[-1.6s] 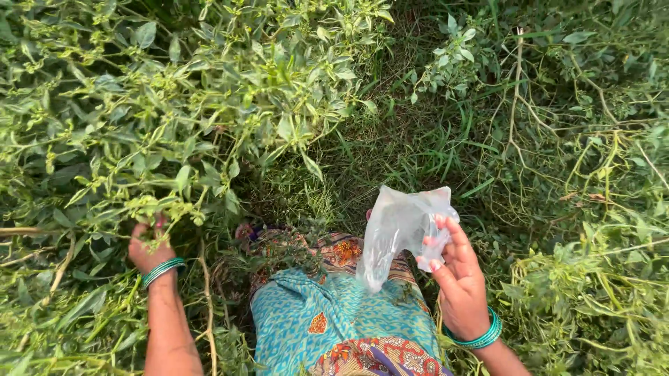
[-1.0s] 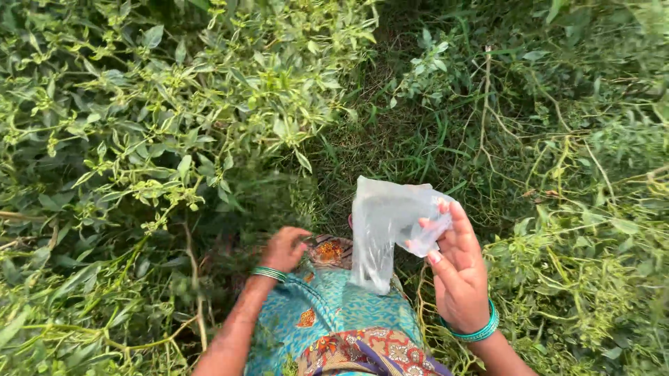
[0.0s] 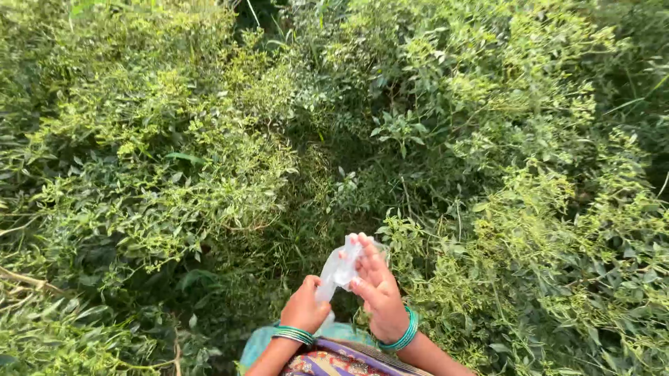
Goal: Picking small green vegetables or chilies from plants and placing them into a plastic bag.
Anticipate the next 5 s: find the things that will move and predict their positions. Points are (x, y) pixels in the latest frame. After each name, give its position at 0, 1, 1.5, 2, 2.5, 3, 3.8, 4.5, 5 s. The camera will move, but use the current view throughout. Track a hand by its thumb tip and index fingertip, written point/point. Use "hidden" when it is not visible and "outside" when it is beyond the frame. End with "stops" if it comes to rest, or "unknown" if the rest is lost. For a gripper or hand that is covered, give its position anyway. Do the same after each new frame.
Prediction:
translucent plastic bag: (340, 267) (301, 210) (296, 197) (326, 165) (307, 160) (287, 161) (278, 149) (264, 137) (282, 111)
left hand: (327, 300)/(317, 282) (258, 214)/(266, 209) (252, 196)/(259, 200) (279, 192)/(287, 189) (156, 174)/(164, 158) (96, 179)/(99, 161) (140, 189)/(143, 168) (189, 133)/(191, 123) (233, 161)/(242, 147)
right hand: (353, 282)/(361, 236) (344, 184)/(348, 165) (338, 185)/(345, 184) (361, 138)/(356, 151) (343, 141)/(335, 144) (320, 149)/(313, 153) (311, 143)/(307, 135) (298, 137)/(295, 128) (311, 109)/(306, 101)

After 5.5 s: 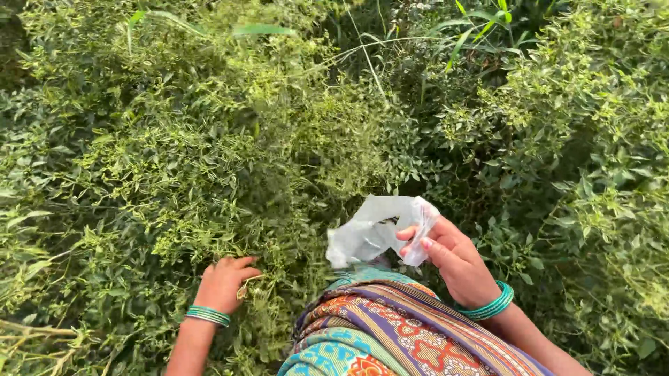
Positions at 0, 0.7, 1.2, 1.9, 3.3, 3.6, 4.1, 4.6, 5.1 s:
translucent plastic bag: (380, 231) (362, 226) (349, 220) (331, 230) stops
left hand: (244, 290)/(259, 270) (264, 293)/(270, 257) (279, 206)/(283, 191) (228, 187)/(225, 185) (328, 250)/(326, 257) (328, 233)/(331, 232) (308, 211)/(322, 206) (286, 250)/(295, 234) (245, 220)/(229, 195)
right hand: (425, 240)/(412, 214) (410, 240)/(399, 218) (394, 244)/(386, 222) (369, 249)/(362, 228) (358, 258)/(350, 237) (359, 263)/(352, 241) (349, 266)/(342, 247) (361, 268)/(354, 254) (362, 259)/(355, 242)

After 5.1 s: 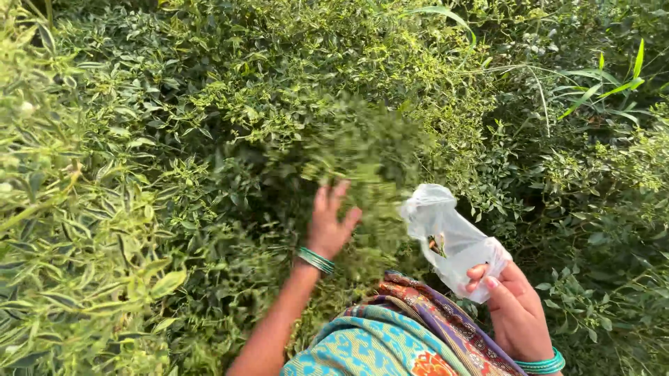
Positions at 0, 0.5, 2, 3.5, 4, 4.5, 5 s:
translucent plastic bag: (452, 240) (467, 241) (457, 225) (451, 223) (451, 224) stops
left hand: (352, 209)/(339, 181) (400, 245)/(396, 216) (334, 258)/(319, 244) (193, 217)/(197, 204) (259, 201)/(259, 187) (335, 234)/(331, 205) (335, 241)/(335, 228)
right hand: (491, 281)/(480, 262) (505, 277)/(496, 253) (492, 268)/(483, 244) (483, 268)/(476, 243) (478, 269)/(471, 247) stops

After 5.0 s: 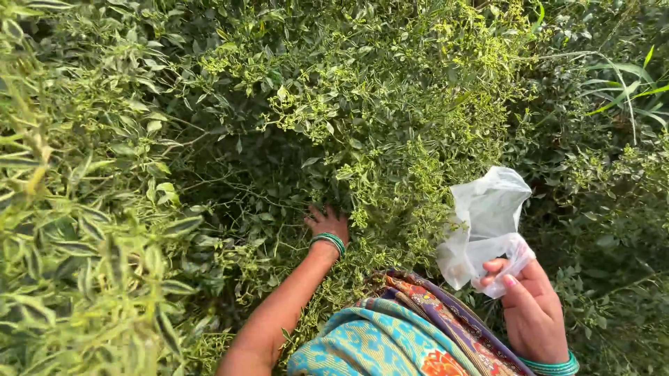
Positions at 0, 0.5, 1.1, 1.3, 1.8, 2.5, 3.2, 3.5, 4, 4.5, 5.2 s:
translucent plastic bag: (485, 230) (494, 227) (475, 229) (489, 227) (494, 231) (484, 232) (582, 213) (492, 220) (465, 223) (506, 257) (521, 267)
left hand: (342, 226)/(341, 212) (282, 219)/(298, 192) (376, 131)/(352, 89) (426, 201)/(415, 164) (417, 215)/(413, 178) (350, 134)/(343, 97) (196, 81)/(222, 81) (205, 82)/(235, 79) (335, 98)/(338, 93) (427, 253)/(435, 221) (421, 228)/(424, 201)
right hand: (511, 279)/(501, 253) (549, 306)/(532, 282) (507, 309)/(493, 274) (508, 304)/(500, 263) (498, 302)/(486, 272) (500, 309)/(487, 288) (609, 329)/(590, 306) (483, 323)/(472, 289) (449, 337)/(428, 312) (498, 324)/(485, 290) (501, 326)/(490, 292)

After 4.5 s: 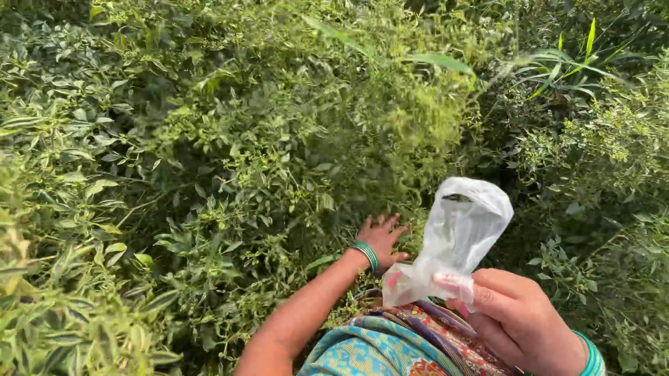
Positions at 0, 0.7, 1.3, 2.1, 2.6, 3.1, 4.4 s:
translucent plastic bag: (455, 242) (471, 249) (461, 252) (479, 253) (456, 249) (455, 254) (560, 285)
left hand: (407, 255)/(407, 223) (394, 232)/(391, 207) (271, 202)/(282, 182) (393, 223)/(377, 185) (387, 241)/(373, 201) (381, 243)/(368, 202) (358, 211)/(369, 175)
right hand: (463, 307)/(442, 278) (468, 308)/(448, 278) (460, 317)/(441, 284) (453, 318)/(445, 302) (446, 326)/(442, 311) (441, 329)/(436, 314) (612, 359)/(614, 327)

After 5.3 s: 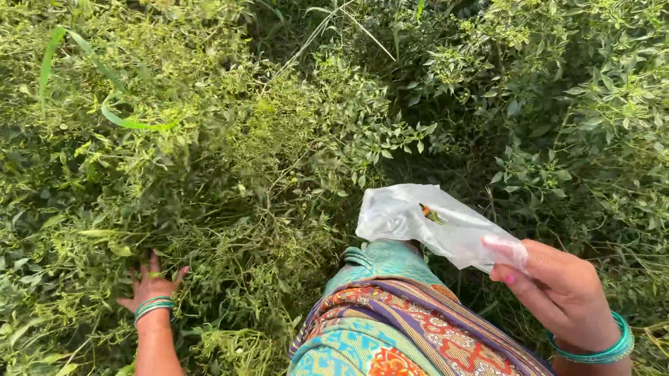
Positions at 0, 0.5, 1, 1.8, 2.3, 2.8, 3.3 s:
translucent plastic bag: (434, 225) (416, 237) (409, 241) (393, 262) (385, 284) (388, 281) (390, 255)
left hand: (191, 269)/(152, 251) (192, 281)/(158, 248) (195, 267)/(160, 241) (235, 244)/(206, 216) (299, 265)/(299, 239) (324, 276)/(316, 265) (316, 260)/(326, 253)
right hand: (505, 273)/(495, 240) (487, 278)/(474, 247) (476, 286)/(461, 255) (461, 307)/(443, 276) (450, 318)/(432, 288) (436, 333)/(419, 307) (478, 285)/(469, 264)

